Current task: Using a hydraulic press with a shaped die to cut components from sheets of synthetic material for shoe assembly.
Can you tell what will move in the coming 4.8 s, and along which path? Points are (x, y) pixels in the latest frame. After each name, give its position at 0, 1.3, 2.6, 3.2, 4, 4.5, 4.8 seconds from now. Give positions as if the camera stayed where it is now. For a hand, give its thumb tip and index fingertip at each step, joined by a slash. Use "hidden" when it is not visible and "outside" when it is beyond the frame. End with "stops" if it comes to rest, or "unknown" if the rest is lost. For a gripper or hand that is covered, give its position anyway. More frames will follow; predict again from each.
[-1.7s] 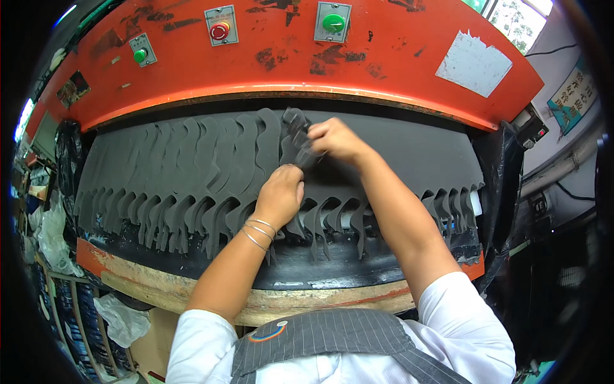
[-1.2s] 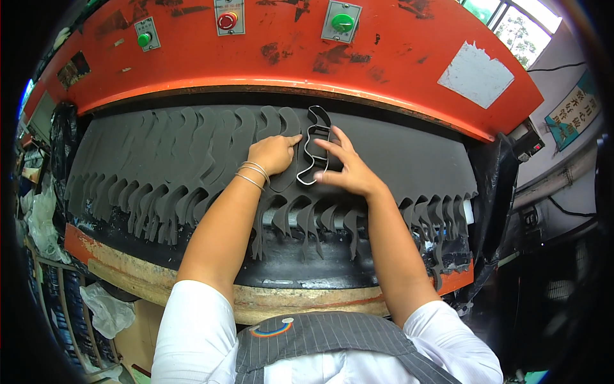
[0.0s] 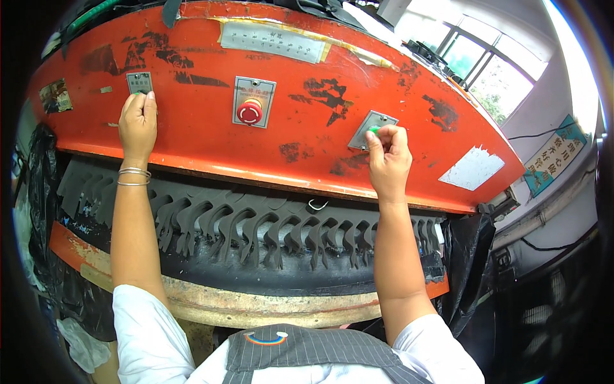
wavy metal cutting die: (318, 202) hidden (323, 163) (347, 173) (346, 184) stops
sliding press table with wooden edge: (254, 269) (294, 238) (279, 278) stops
left hand: (145, 93)/(146, 105) (293, 277)/(279, 278) (323, 191)/(309, 176) (320, 182)/(323, 174) (273, 142)/(274, 139) (166, 144)/(156, 164) (375, 320)/(388, 306)
right hand: (368, 136)/(379, 135) (357, 288)/(365, 267) (318, 183)/(315, 179) (346, 206)/(341, 179) (355, 193)/(367, 165) (346, 180)/(353, 185) (256, 288)/(262, 283)

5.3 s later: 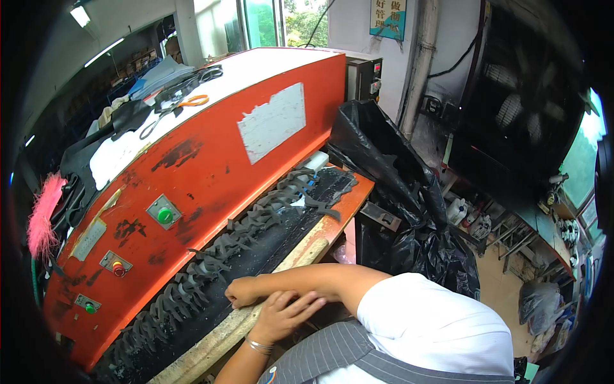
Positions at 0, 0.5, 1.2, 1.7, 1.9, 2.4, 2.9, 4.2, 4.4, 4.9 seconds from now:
wavy metal cutting die: (206, 236) (206, 236) (206, 236) (201, 221) (192, 234) (206, 240) (199, 250) (224, 235) (230, 238) (203, 260)
dark gray synthetic sheet: (216, 254) (216, 254) (216, 254) (218, 228) (213, 229) (219, 245) (224, 258) (224, 258) (226, 266) (195, 297)
sliding press table with wooden edge: (240, 274) (241, 259) (259, 283) (259, 283) (259, 283) (259, 283) (259, 283) (259, 283) (248, 314) (204, 323)
left hand: (303, 311)/(320, 302) (270, 299)/(252, 298) (235, 284)/(229, 287) (214, 241)/(207, 241) (200, 254)/(195, 255) (217, 264)/(205, 258) (211, 272)/(197, 271) (217, 246)/(219, 233) (219, 246)/(222, 232) (96, 303)/(86, 315)
right hand: (235, 309)/(237, 303) (289, 286)/(278, 268) (292, 158)/(297, 154) (299, 144)/(315, 146) (288, 154)/(302, 155) (302, 155)/(309, 142) (211, 257)/(205, 254) (242, 267)/(230, 238) (245, 268)/(234, 239) (179, 237)/(174, 207)

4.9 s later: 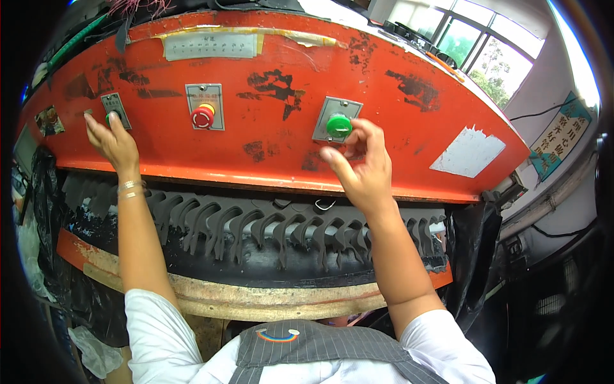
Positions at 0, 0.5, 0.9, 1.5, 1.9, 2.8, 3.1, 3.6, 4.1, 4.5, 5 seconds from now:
wavy metal cutting die: (325, 203) hidden hidden hidden hidden (325, 189) (361, 164) (346, 189) (341, 196) (348, 206) hidden
dark gray synthetic sheet: (254, 211) (254, 211) (254, 211) (254, 211) (254, 211) (254, 211) (254, 211) (254, 211) (279, 207) (271, 204) (271, 204)
sliding press table with wooden edge: (249, 267) (249, 267) (206, 282) (228, 296) (233, 311) (320, 280) (320, 280) (320, 280) (285, 280) (270, 252) (270, 252)
left hand: (112, 112)/(86, 113) (247, 249)/(243, 242) (324, 302)/(310, 301) (311, 288)/(297, 284) (315, 307)/(295, 300) (330, 217)/(317, 205) (323, 205)/(320, 198) (318, 194)/(325, 183) (318, 193)/(324, 181) (127, 123)/(116, 115) (145, 142)/(115, 126)
right hand: (325, 154)/(353, 122) (305, 279)/(313, 242) (361, 304)/(372, 277) (364, 298)/(378, 276) (362, 312)/(375, 293) (321, 208)/(317, 203) (355, 185)/(350, 182) (331, 230)/(344, 196) (330, 234)/(342, 198) (338, 182)/(359, 149) (295, 245)/(304, 233)

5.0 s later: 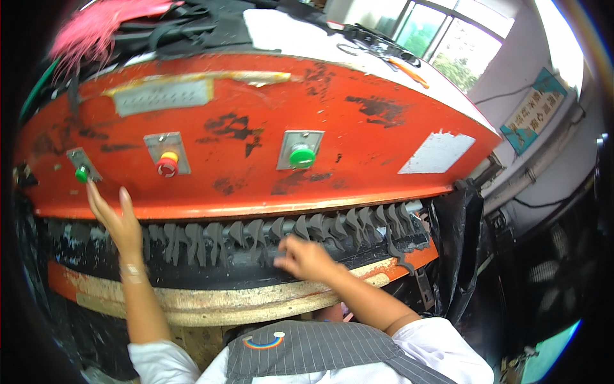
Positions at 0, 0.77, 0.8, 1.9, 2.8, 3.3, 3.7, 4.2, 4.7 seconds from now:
wavy metal cutting die: hidden hidden hidden (331, 190) (332, 186) (325, 187) (335, 210) hidden hidden
sliding press table with wooden edge: (245, 274) (320, 256) (319, 258) (267, 284) stops
left hand: (120, 191)/(90, 181) (316, 289)/(308, 289) (314, 288)/(305, 289) (316, 217)/(310, 200) (305, 193)/(308, 182) (303, 193)/(309, 183) (148, 195)/(146, 185) (96, 211)/(86, 184) (76, 197)/(51, 182)
right hand: (278, 263)/(285, 250) (354, 290)/(358, 267) (357, 289)/(361, 267) (325, 204)/(320, 190) (332, 215)/(323, 190) (320, 225)/(327, 192) (321, 249)/(330, 225) (290, 172)/(300, 169) (273, 182)/(291, 170)

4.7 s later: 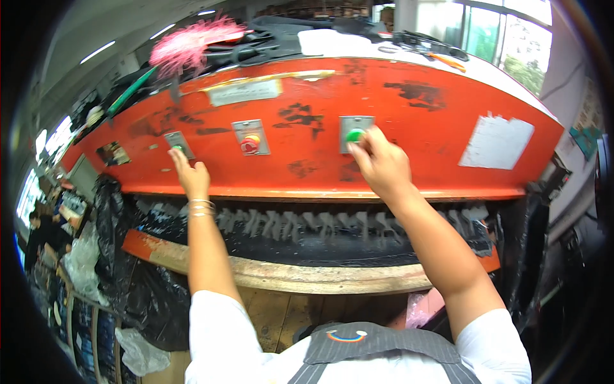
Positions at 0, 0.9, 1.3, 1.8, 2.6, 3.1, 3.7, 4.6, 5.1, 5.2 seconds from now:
wavy metal cutting die: hidden hidden hidden hidden (420, 195) (455, 183) (441, 204) (452, 200) stops
sliding press table with wooden edge: (307, 252) (349, 246) (352, 250) (364, 262) (389, 274) stops
left hand: (193, 162)/(172, 147) (371, 270)/(363, 272) (364, 271)/(354, 271) (371, 280)/(357, 282) (421, 215)/(411, 205) (416, 211)/(417, 194) (415, 209)/(419, 201) (178, 174)/(161, 161) (330, 272)/(331, 261) (383, 302)/(386, 289)
right hand: (350, 149)/(362, 143) (407, 284)/(414, 267) (406, 287)/(415, 266) (410, 295)/(416, 276) (416, 216)/(411, 210) (457, 193)/(453, 194) (431, 242)/(436, 212) (383, 175)/(396, 161) (375, 280)/(377, 273) (386, 287)/(389, 282)

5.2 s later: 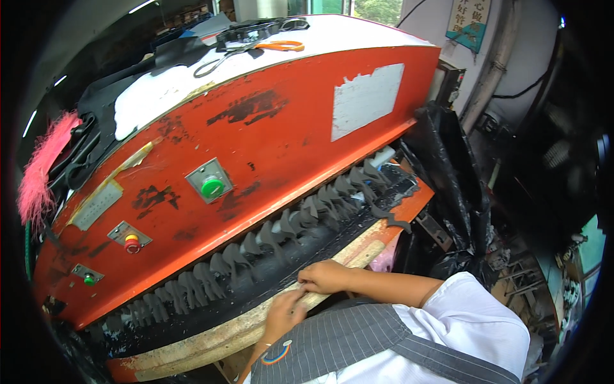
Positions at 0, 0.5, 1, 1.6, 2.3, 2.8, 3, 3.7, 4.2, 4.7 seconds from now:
wavy metal cutting die: (311, 185) (311, 185) (311, 185) (311, 185) (299, 154) (311, 166) (311, 169) (303, 185) hidden hidden
sliding press table with wooden edge: (269, 276) (282, 264) (288, 269) (307, 269) (313, 266) stops
left hand: (305, 306)/(301, 294) (314, 289)/(308, 283) (323, 268)/(313, 272) (328, 256)/(320, 267) (313, 196)/(302, 190) (294, 187)/(293, 178) (297, 188)/(297, 178) (173, 244)/(166, 238) (112, 282)/(98, 267) (301, 290)/(301, 279)
right hand: (302, 289)/(304, 281) (352, 275)/(346, 253) (345, 274)/(341, 256) (359, 263)/(349, 255) (306, 161)/(301, 165) (328, 199)/(311, 172) (324, 206)/(315, 175) (302, 202)/(303, 176) (192, 198)/(196, 188) (208, 187)/(202, 186)

